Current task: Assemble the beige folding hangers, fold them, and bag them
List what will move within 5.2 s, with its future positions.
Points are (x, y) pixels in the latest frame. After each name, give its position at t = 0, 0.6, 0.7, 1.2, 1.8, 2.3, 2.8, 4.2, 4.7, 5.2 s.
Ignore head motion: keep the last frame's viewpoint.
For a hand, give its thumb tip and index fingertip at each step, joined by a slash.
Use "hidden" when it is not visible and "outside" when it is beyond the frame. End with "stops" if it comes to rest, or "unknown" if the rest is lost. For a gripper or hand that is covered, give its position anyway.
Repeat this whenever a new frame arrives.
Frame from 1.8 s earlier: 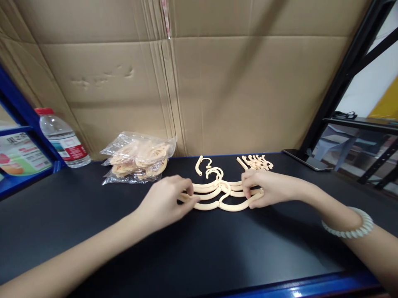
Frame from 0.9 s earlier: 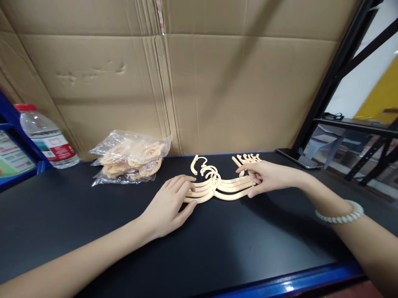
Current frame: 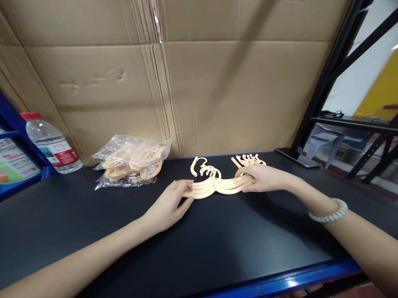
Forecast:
beige hanger hook: (203, 161) (203, 161) (203, 161) (203, 161) (203, 161) (203, 161) (203, 161) (203, 161) (199, 160) (204, 148)
left hand: (191, 197)/(192, 194) (186, 192)/(186, 190) (185, 191)/(186, 190) (181, 190)/(183, 189) (175, 185)/(180, 191) (174, 187)/(178, 199) (173, 189)/(177, 200) (168, 179)/(177, 188) (193, 161)/(192, 164) (193, 164)/(191, 159)
right hand: (245, 190)/(238, 181) (249, 185)/(237, 177) (248, 183)/(238, 178) (249, 169)/(257, 172) (254, 166)/(252, 167) (251, 161)/(254, 169) (252, 164)/(254, 170) (242, 159)/(239, 165) (200, 160)/(204, 160) (204, 149)/(205, 150)

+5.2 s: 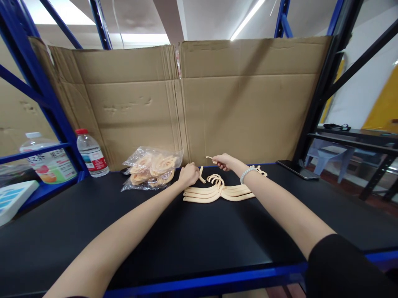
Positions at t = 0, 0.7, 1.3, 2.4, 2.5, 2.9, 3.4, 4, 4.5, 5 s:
beige hanger hook: (212, 159) (236, 161) (230, 170) (226, 178) (226, 178) (225, 178) (213, 177) (210, 177) (206, 179) (205, 186)
beige curved hanger arm: (201, 175) (199, 172) (204, 195) (205, 199) (205, 198) (201, 191) (198, 191) stops
beige curved hanger arm: (240, 174) (240, 174) (240, 174) (240, 174) (240, 174) (240, 174) (240, 174) (240, 169) (218, 177) (226, 180)
left hand: (202, 172)/(200, 168) (202, 171)/(200, 169) (213, 195)/(208, 195) (214, 201)/(211, 204) (214, 199)/(210, 204) (214, 196)/(207, 192) (216, 201)/(206, 194) (215, 199)/(205, 192) (214, 198)/(203, 191) (216, 201)/(208, 194)
right hand: (211, 159)/(212, 161) (230, 175)/(229, 172) (224, 187)/(224, 189) (222, 193)/(225, 194) (222, 193)/(224, 194) (219, 194)/(220, 197) (240, 166)/(238, 169) (241, 170)/(238, 171) (229, 178)/(226, 179) (220, 195)/(218, 193)

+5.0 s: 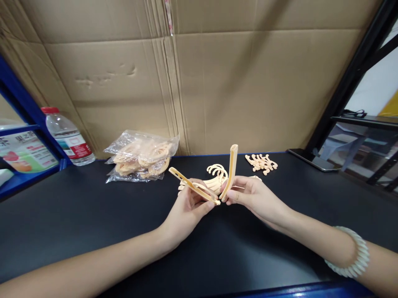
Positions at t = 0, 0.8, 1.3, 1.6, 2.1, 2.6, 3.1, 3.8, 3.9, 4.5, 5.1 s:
stack of beige folding hangers: (220, 180) (220, 180) (220, 180) (220, 180) (220, 180) (223, 181) (219, 164) (221, 162) (221, 162) (219, 160) (217, 160)
beige folding hanger: (223, 189) (223, 189) (223, 189) (223, 189) (223, 189) (223, 189) (219, 168) (221, 167) (220, 167) stops
beige hanger hook: (204, 185) (209, 177) (215, 157) (220, 170) (222, 179) (221, 178) (217, 160) (219, 159) stops
beige curved hanger arm: (194, 187) (192, 187) (188, 177) (196, 196) (206, 203) (201, 198) (202, 173) stops
beige curved hanger arm: (232, 174) (232, 177) (244, 181) (245, 199) (246, 201) (238, 194) hidden hidden hidden (231, 175) (236, 173)
left hand: (219, 202)/(207, 192) (221, 204)/(209, 194) (197, 177)/(190, 177) (193, 196)/(188, 192) (204, 209)/(210, 197) (214, 220)/(213, 190) (216, 187)/(211, 168) (215, 175)/(210, 162) (213, 175)/(210, 164) (203, 183)/(207, 175) (202, 183)/(208, 178)
right hand: (224, 194)/(221, 191) (220, 203)/(224, 199) (250, 183)/(251, 178) (255, 198)/(258, 193) (262, 197)/(260, 196) (228, 197)/(230, 177) (223, 171)/(223, 161) (226, 174)/(224, 162) (225, 174)/(224, 162) (228, 169)/(227, 160) (240, 157)/(235, 155)

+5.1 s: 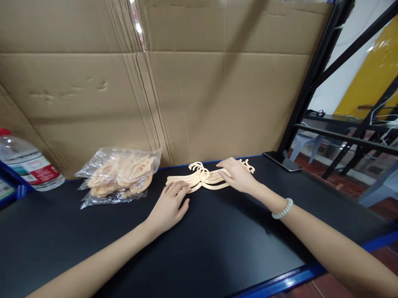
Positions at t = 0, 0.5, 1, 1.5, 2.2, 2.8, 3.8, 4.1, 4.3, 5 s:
beige hanger hook: (204, 173) (204, 173) (204, 173) (204, 174) (198, 161) (195, 171) (196, 168) (196, 160) (196, 160) (203, 187)
beige curved hanger arm: (190, 190) (190, 190) (190, 190) (189, 195) (186, 189) (186, 189) (184, 192) (184, 191) (184, 192) (188, 209)
beige curved hanger arm: (218, 187) (218, 187) (218, 187) (220, 188) (219, 187) (218, 187) (218, 187) (218, 186) (218, 185) (227, 205)
beige notched hanger end piece: hidden (246, 170) (245, 172) (247, 168) (236, 158) (240, 174) (241, 174) (242, 171) (241, 170) (252, 194)
left hand: (187, 200)/(192, 194) (185, 200)/(191, 188) (184, 198)/(188, 190) (186, 196)/(189, 197) (182, 194)/(185, 189) (182, 193)/(188, 192) (182, 194)/(188, 193) (182, 194)/(188, 192) (183, 196)/(187, 191) (181, 212)/(185, 211)
right hand: (221, 172)/(217, 169) (243, 171)/(240, 170) (242, 174)/(236, 171) (244, 165)/(242, 165) (234, 174)/(234, 171) (234, 177)/(236, 181) (230, 181)/(237, 184) (229, 181)/(237, 182) (231, 177)/(231, 177) (251, 190)/(249, 187)

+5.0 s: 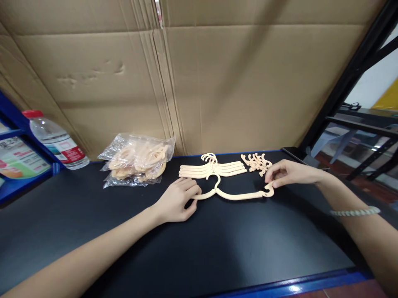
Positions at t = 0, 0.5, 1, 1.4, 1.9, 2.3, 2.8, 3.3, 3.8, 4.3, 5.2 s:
beige notched hanger end piece: hidden hidden hidden hidden hidden hidden (258, 168) (258, 168) (258, 168) (258, 169) (265, 157)
left hand: (194, 199)/(198, 199) (192, 198)/(191, 200) (193, 190)/(189, 196) (189, 180)/(187, 186) (184, 177)/(187, 175) (186, 178)/(188, 176) (184, 178)/(187, 173) (183, 179)/(187, 174) (185, 180)/(189, 177) (185, 180)/(188, 176) (186, 177)/(188, 177)
right hand: (270, 184)/(267, 181) (267, 193)/(270, 192) (262, 192)/(266, 191) (260, 181)/(264, 183) (261, 167)/(260, 169) (260, 166)/(258, 168) (257, 167)/(254, 165) (255, 168)/(249, 167) (255, 168)/(248, 168) (254, 167)/(249, 166) (265, 154)/(261, 152)

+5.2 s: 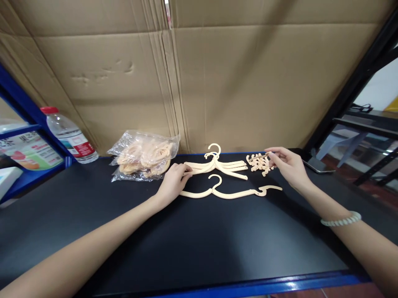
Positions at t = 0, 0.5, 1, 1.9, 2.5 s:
beige folding hanger: (215, 165) (214, 165) (215, 168) (218, 172) (218, 161)
beige notched hanger end piece: (267, 157) (250, 152) (266, 161) (262, 168) (270, 160)
right hand: (268, 153)/(264, 152) (261, 160)/(260, 155) (255, 167)/(257, 170) (253, 173)/(258, 176) (255, 169)/(264, 169)

